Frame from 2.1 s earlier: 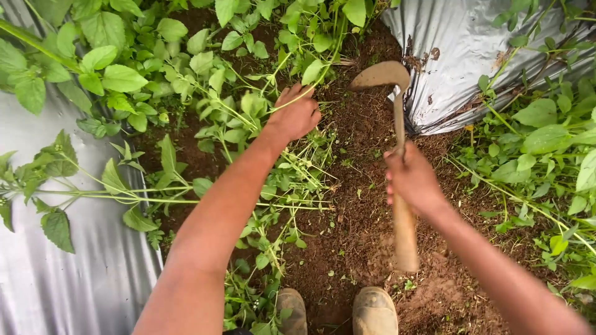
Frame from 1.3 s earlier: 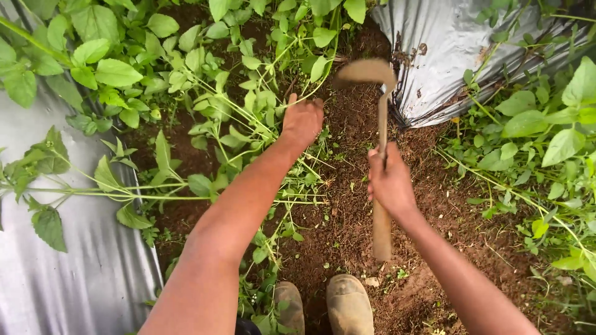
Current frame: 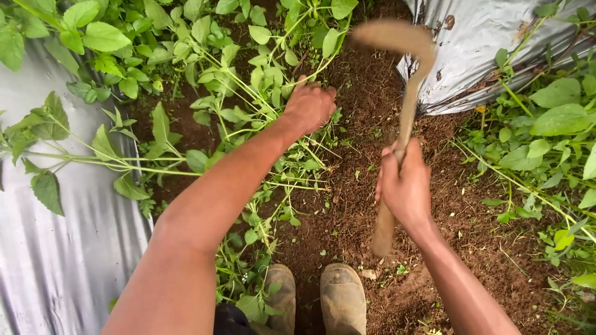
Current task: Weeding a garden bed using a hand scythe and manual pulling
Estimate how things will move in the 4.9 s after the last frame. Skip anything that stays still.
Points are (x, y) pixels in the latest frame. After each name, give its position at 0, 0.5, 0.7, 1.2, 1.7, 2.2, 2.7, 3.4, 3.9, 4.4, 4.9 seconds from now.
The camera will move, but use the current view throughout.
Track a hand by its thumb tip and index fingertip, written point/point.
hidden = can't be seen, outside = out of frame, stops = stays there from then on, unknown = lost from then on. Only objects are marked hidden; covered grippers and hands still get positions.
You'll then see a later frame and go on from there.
curved sickle with wooden handle: (405, 135) (426, 114) (383, 165) (395, 152) (384, 168) (383, 174) (386, 170) (384, 140) (396, 119) (361, 155) (368, 173)
bunch of leafy green weeds: (270, 88) (270, 88) (267, 88) (266, 100) (273, 102) (270, 109) (262, 123) (262, 117) (265, 115) (262, 118) (259, 127)
left hand: (329, 106)/(328, 100) (327, 113)/(324, 107) (333, 119)/(325, 118) (349, 141)/(325, 99) (313, 135)/(322, 117) (311, 138)/(323, 128) (310, 172)/(318, 161) (285, 117)/(305, 98) (277, 90)/(301, 92) (318, 123)/(317, 120) (309, 152)/(297, 159)
right hand: (392, 157)/(385, 150) (399, 148)/(395, 142) (374, 178)/(373, 176) (385, 170)/(382, 168) (379, 187)/(376, 179) (375, 191)/(372, 188) (376, 189)/(372, 186) (373, 151)/(369, 150) (373, 139)/(370, 135) (353, 163)/(347, 165) (361, 188)/(357, 185)

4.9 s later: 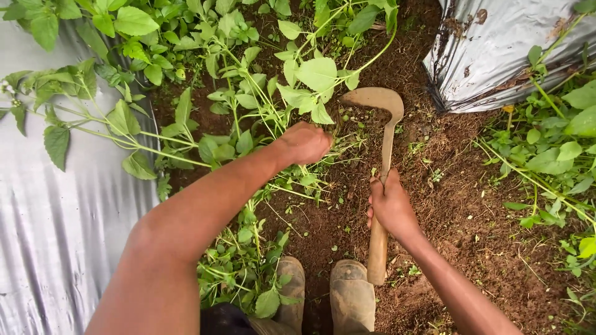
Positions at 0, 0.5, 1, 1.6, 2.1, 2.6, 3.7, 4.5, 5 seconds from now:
curved sickle with wooden handle: (386, 172) (395, 166) (418, 149) (429, 158) (391, 154) (376, 160) (440, 130) (516, 127) outside
bunch of leafy green weeds: (277, 121) (282, 124) (285, 131) (282, 136) (261, 139) (231, 203) (218, 216) (218, 198) (224, 173)
left hand: (326, 149)/(313, 155) (353, 138)/(329, 133) (369, 159)/(350, 116) (337, 178)/(330, 177) (320, 169)/(319, 153) (254, 236)/(253, 230) (276, 248)/(296, 217) (276, 260)/(277, 235) (428, 113)/(413, 96)
right hand: (378, 187)/(374, 184) (388, 178)/(384, 178) (405, 168)/(401, 166) (414, 173)/(409, 172) (382, 168)/(379, 169) (370, 172)/(369, 174) (418, 152)/(417, 148) (485, 151)/(484, 145) (565, 93)/(560, 85)

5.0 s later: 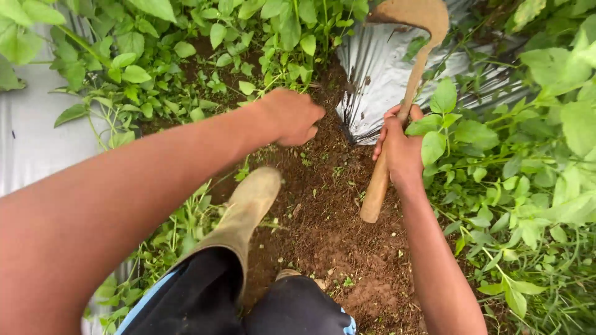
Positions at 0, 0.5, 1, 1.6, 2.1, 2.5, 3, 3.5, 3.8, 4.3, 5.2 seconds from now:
curved sickle with wooden handle: (407, 104) (411, 88) (398, 55) (352, 62) (328, 96) (329, 105) (324, 105) (344, 91) (358, 75) (317, 103) (329, 110)
bunch of tall broad-leaved weeds: (284, 37) (284, 37) outside outside (215, 38) (206, 18) (213, 17) (206, 26) stops
left hand: (315, 131)/(312, 122) (359, 57)/(378, 29) (327, 19)/outside (278, 34)/(280, 7) (265, 95)/(262, 67) (276, 70)/(265, 44) (306, 63)/(301, 55) (295, 71)/(296, 68) (289, 75)/(293, 72) (298, 74)/(294, 73) (302, 74)/(296, 76)
right hand: (387, 118)/(386, 114) (394, 97)/(395, 96) (385, 63)/(381, 63) (342, 75)/(340, 77) (317, 108)/(318, 103) (316, 116)/(319, 114) (310, 116)/(310, 114) (312, 110)/(322, 97) (319, 98)/(320, 93) (307, 112)/(305, 115) (309, 128)/(310, 122)

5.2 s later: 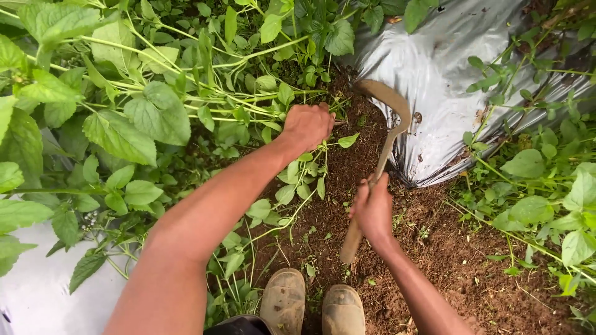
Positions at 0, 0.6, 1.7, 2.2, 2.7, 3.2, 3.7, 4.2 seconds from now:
curved sickle with wooden handle: (382, 163) (409, 148) (363, 192) (362, 172) (387, 143) (386, 146) (367, 152) (367, 151)
bunch of tall broad-leaved weeds: (212, 102) (212, 97) (213, 93) (208, 89) (210, 83) (222, 79) (216, 96) (217, 114)
left hand: (330, 120)/(319, 120) (323, 119)/(313, 122) (316, 122)/(310, 120) (312, 128)/(301, 133) (313, 129)/(315, 119) (329, 121)/(333, 77) (322, 118)/(321, 95) (322, 126)/(315, 103)
right hand: (363, 190)/(362, 181) (380, 179)/(377, 174) (357, 207)/(353, 205) (353, 185)/(356, 183) (371, 164)/(370, 162) (369, 170)/(368, 166) (357, 168)/(356, 168) (358, 172)/(355, 167)

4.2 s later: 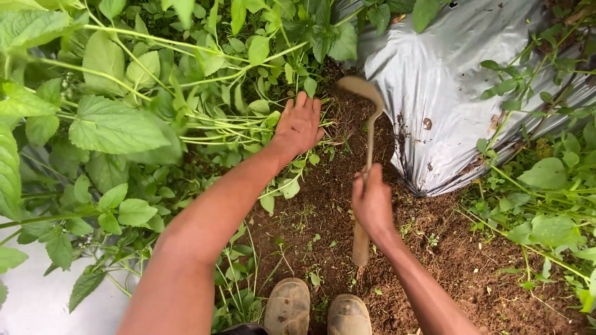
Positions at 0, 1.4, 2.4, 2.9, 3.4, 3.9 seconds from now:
curved sickle with wooden handle: (370, 160) (395, 181) (369, 171) (395, 149) (428, 146) (361, 173)
right hand: (361, 183)/(357, 177) (379, 209)/(375, 210) (360, 190)/(357, 188) (371, 179)/(368, 175) (376, 177)/(376, 173) (353, 184)/(353, 187)

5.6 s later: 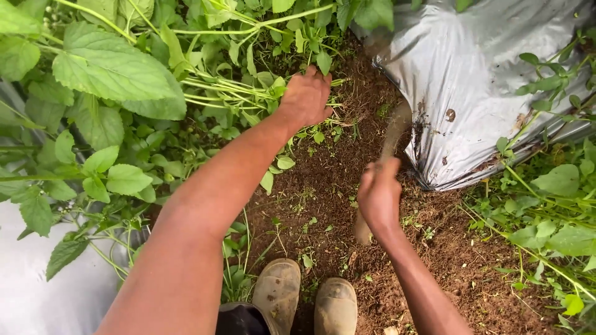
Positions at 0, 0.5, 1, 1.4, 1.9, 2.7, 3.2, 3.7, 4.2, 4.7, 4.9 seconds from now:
curved sickle with wooden handle: (391, 144) (379, 152) (408, 141) (412, 141) (457, 132) (379, 175) (391, 205) (396, 167) (381, 169) (377, 152) (435, 131)
bunch of tall broad-leaved weeds: (219, 90) (224, 77) (225, 74) (224, 78) (223, 80) (225, 90) (216, 105) (230, 95) (224, 89) (218, 95) (219, 97)
left hand: (329, 114)/(323, 81) (325, 110)/(320, 96) (326, 105)/(323, 110) (326, 107)/(321, 111) (320, 104)/(315, 110) (325, 124)/(316, 133) (304, 189)/(300, 168) (345, 139)/(337, 95) (311, 119)/(327, 106) (308, 119)/(326, 109) (307, 122)/(323, 113)
right hand: (371, 171)/(371, 164) (370, 172)/(367, 170) (387, 168)/(384, 166) (386, 171)/(383, 169) (394, 163)/(394, 158) (368, 197)/(370, 189) (377, 223)/(372, 224) (379, 187)/(377, 184) (374, 187)/(369, 184) (366, 171)/(362, 167) (382, 153)/(383, 148)

